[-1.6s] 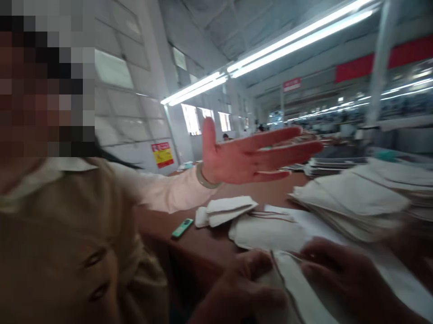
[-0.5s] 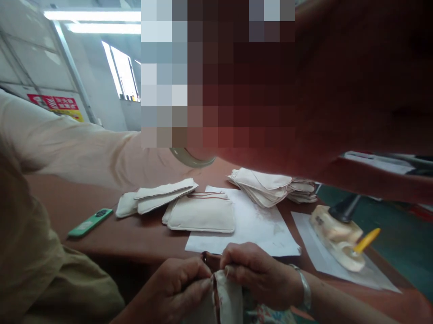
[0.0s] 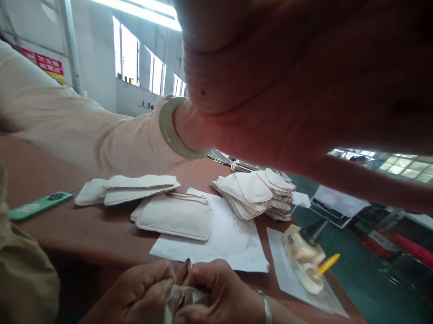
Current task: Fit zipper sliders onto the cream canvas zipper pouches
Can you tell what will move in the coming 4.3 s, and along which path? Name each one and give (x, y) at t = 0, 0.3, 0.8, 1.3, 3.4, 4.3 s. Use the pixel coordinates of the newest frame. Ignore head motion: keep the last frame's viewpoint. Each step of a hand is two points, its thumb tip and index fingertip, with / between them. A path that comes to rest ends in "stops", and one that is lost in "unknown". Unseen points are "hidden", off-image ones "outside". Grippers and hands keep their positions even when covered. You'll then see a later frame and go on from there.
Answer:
cream canvas zipper pouch: (181, 306) (188, 301) (197, 312) (197, 317) outside outside
right hand: outside/(185, 313) (197, 322)/(195, 310) (199, 319)/(203, 306) (202, 302)/(202, 296) (217, 311)/(216, 320) (225, 321)/(228, 323)

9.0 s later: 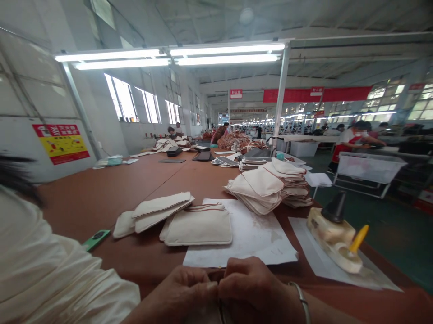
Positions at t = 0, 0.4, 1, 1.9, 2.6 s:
cream canvas zipper pouch: (218, 315) outside outside outside outside
left hand: (216, 281)/(211, 306) (220, 318)/outside outside outside outside
right hand: (226, 306)/(224, 310) outside/(228, 313) outside outside outside

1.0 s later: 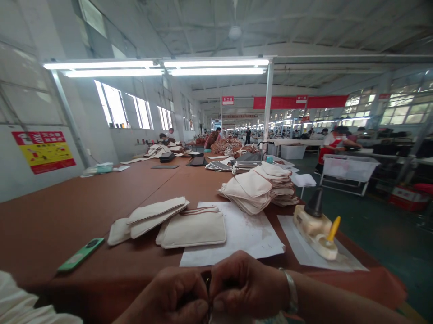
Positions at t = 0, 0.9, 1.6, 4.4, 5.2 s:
cream canvas zipper pouch: (215, 317) (223, 317) (227, 318) (254, 177) (254, 177)
cream canvas zipper pouch: (194, 229) (194, 229) (194, 229) (196, 225) (219, 230)
left hand: (206, 308)/(195, 317) outside outside unknown
right hand: (215, 312)/(219, 310) (211, 310)/(216, 311) (213, 313)/(219, 311) (218, 210)/(220, 212) (233, 215)/(234, 213)

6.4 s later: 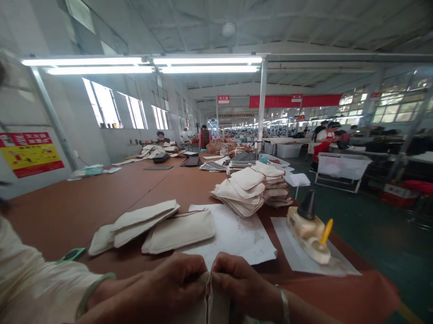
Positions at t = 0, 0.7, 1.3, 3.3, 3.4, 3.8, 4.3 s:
cream canvas zipper pouch: (211, 304) (210, 303) (205, 311) (216, 315) (216, 317) (211, 316) (206, 313)
left hand: (212, 284)/(200, 294) (206, 285)/(199, 298) (205, 284)/(198, 302) unknown
right hand: (213, 278)/(219, 283) (207, 276)/(211, 281) (208, 288)/(203, 288) (209, 301)/(214, 304) (210, 307)/(215, 307) (210, 298)/(218, 302) (213, 292)/(220, 298)

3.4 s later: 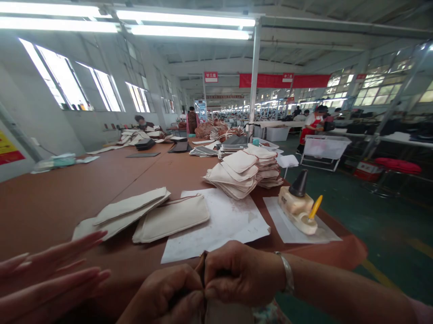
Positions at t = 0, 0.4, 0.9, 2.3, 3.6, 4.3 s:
cream canvas zipper pouch: (218, 312) (212, 313) (207, 311) (214, 318) (220, 317) (221, 299)
right hand: (210, 304)/(216, 301) (210, 295)/(219, 295) (213, 289)/(221, 292) (208, 308)/(207, 297) (219, 298)/(225, 301) (226, 266)/(232, 267)

